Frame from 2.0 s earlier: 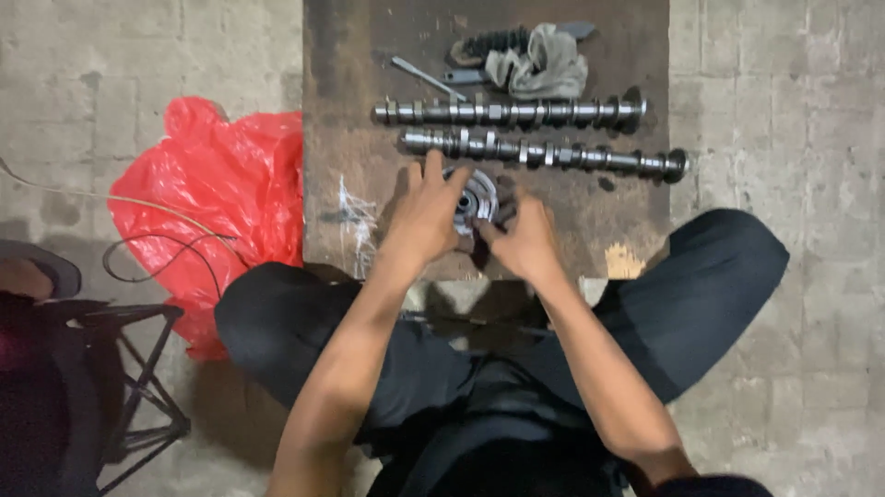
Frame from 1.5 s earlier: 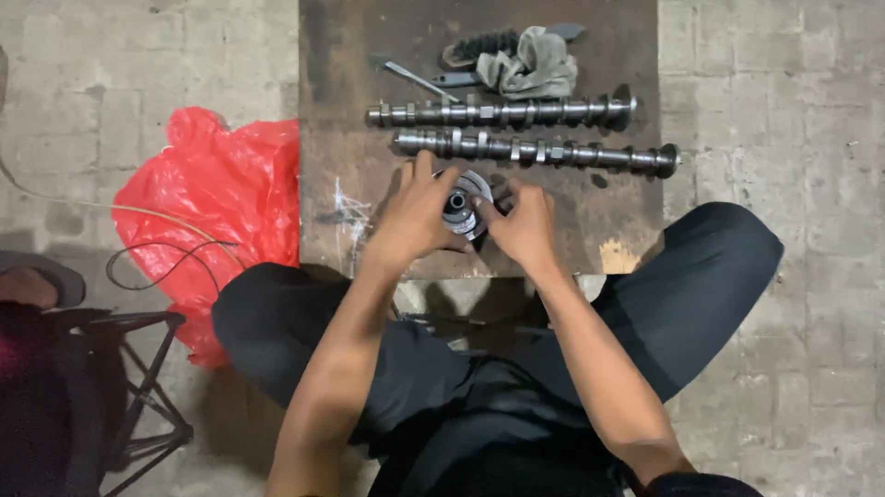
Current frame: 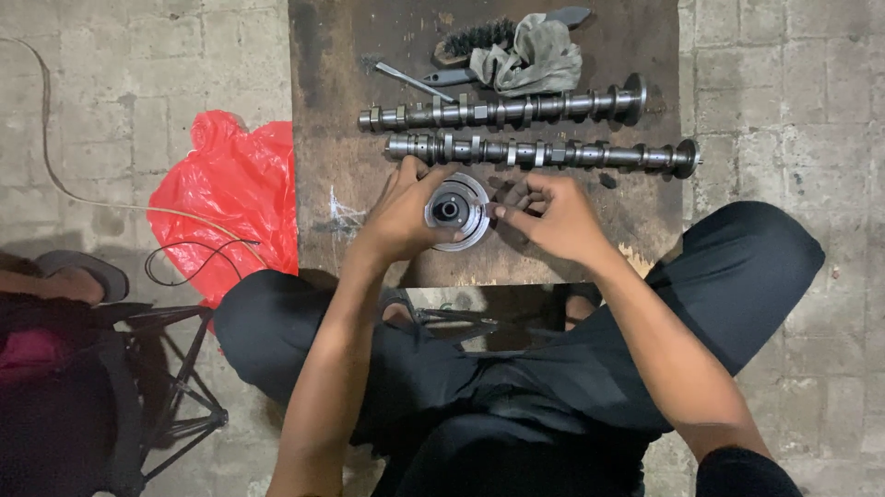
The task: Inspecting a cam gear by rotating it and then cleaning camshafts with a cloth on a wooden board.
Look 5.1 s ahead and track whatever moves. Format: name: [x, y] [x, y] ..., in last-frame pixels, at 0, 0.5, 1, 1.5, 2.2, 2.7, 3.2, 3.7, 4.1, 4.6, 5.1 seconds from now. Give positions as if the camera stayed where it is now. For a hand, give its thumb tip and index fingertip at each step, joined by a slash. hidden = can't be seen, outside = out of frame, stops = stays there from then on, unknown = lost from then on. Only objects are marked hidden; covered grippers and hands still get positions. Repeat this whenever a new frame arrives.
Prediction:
round metal cam gear: [451, 211] [459, 217] [461, 218] [450, 192] [428, 170] [465, 193] [468, 194] [416, 164] [424, 162] [426, 178] [428, 195]
grey cloth rag: [531, 58] [531, 58] [531, 58] [525, 47] [503, 176] [496, 186] [497, 188] [540, 186] [540, 189] [525, 139] [525, 139]
small dark piece of sandpaper: [492, 210] [497, 213] [495, 231] [501, 225] [501, 225] [501, 225] [501, 225] [501, 225] [501, 225] [501, 225] [491, 209]
left hand: [459, 237]/[454, 171] [480, 218]/[441, 189] [481, 218]/[439, 189] [473, 199]/[420, 156] [465, 193]/[396, 140] [501, 224]/[451, 163] [490, 215]/[447, 158] [443, 183]/[378, 124] [450, 183]/[390, 119] [441, 209]/[419, 140] [436, 224]/[426, 158]
right hand: [503, 215]/[507, 208] [509, 215]/[509, 207] [507, 233]/[506, 228] [529, 86]/[546, 59] [512, 154]/[513, 143] [487, 157]/[505, 144] [485, 160]/[496, 145] [546, 124]/[541, 121] [544, 124]/[542, 121] [578, 115]/[635, 35] [507, 217]/[496, 201]

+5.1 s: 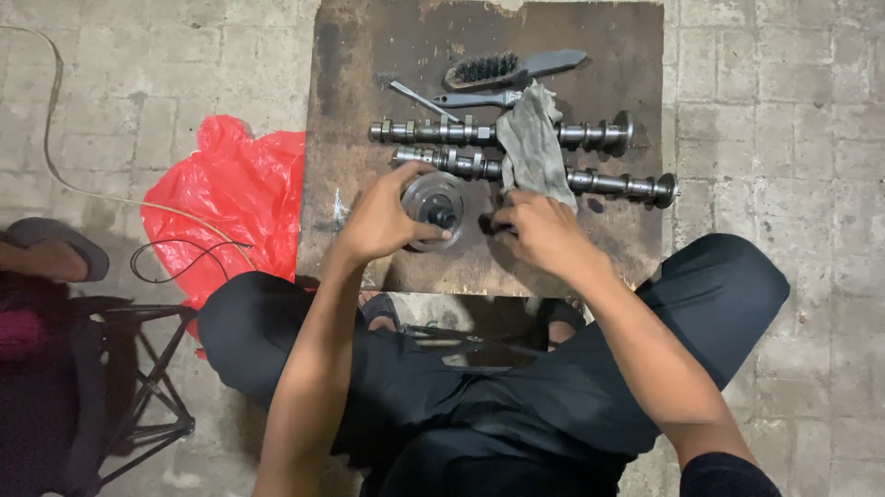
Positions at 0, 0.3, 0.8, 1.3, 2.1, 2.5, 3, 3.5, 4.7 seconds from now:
round metal cam gear: [436, 210] [445, 214] [445, 218] [449, 217] [452, 217] [455, 229] [454, 231] [456, 238] [453, 241]
small dark piece of sandpaper: [494, 228] [494, 209] [542, 177] [532, 185] [516, 196] [485, 231] [483, 228] [485, 249] [480, 255]
left hand: [442, 237]/[437, 176] [452, 235]/[455, 179] [449, 236]/[446, 181] [450, 226]/[442, 183] [454, 227]/[445, 213] [467, 236]/[451, 222] [465, 238]/[451, 220] [455, 246]/[456, 223] [461, 248]/[445, 229]
right hand: [506, 239]/[497, 224] [507, 213]/[497, 204] [539, 182]/[540, 176] [557, 170]/[548, 174] [518, 209]/[519, 202] [491, 242]/[493, 234] [488, 236]/[490, 232] [491, 259]/[493, 249] [487, 256]/[489, 245]

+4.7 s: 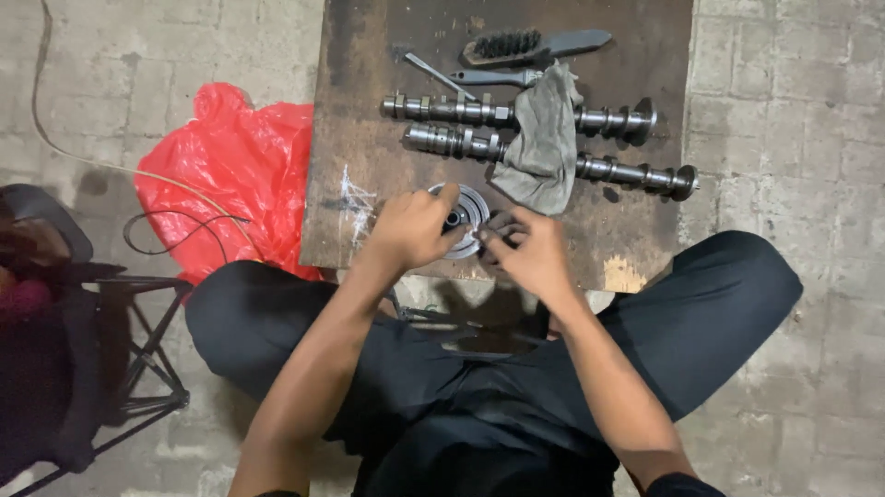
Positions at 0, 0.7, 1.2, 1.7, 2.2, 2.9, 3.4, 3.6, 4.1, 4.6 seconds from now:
small dark piece of sandpaper: [483, 239] [479, 223] [472, 223] [476, 238] [476, 246] [472, 258] [471, 251] [472, 226] [475, 222] [485, 227]
right hand: [487, 239]/[490, 227] [484, 228]/[485, 223] [473, 223]/[483, 210] [481, 242]/[488, 226] [478, 250]/[486, 234] [471, 248]/[487, 243] [480, 259]/[470, 251] [480, 230]/[468, 229] [476, 230]/[480, 227] [491, 234]/[487, 229]

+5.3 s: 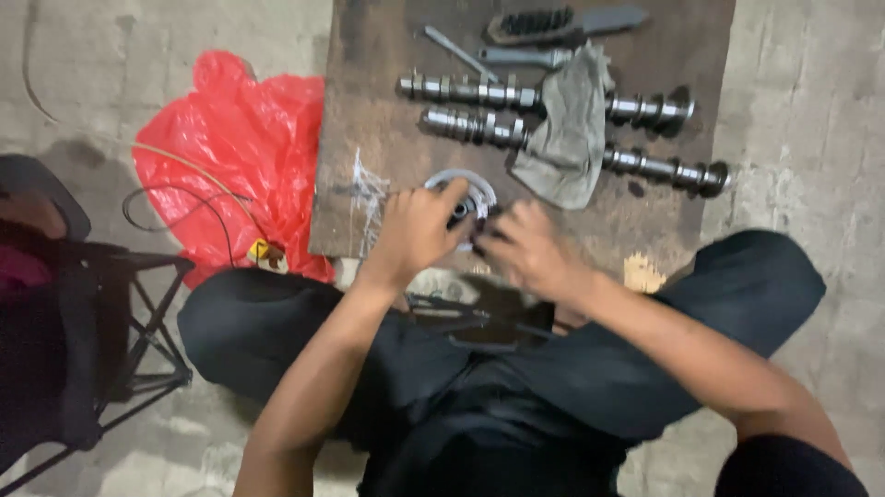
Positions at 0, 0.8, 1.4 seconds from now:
right hand: [494, 259]/[480, 237] [495, 252]/[480, 239] [504, 243]/[482, 222]

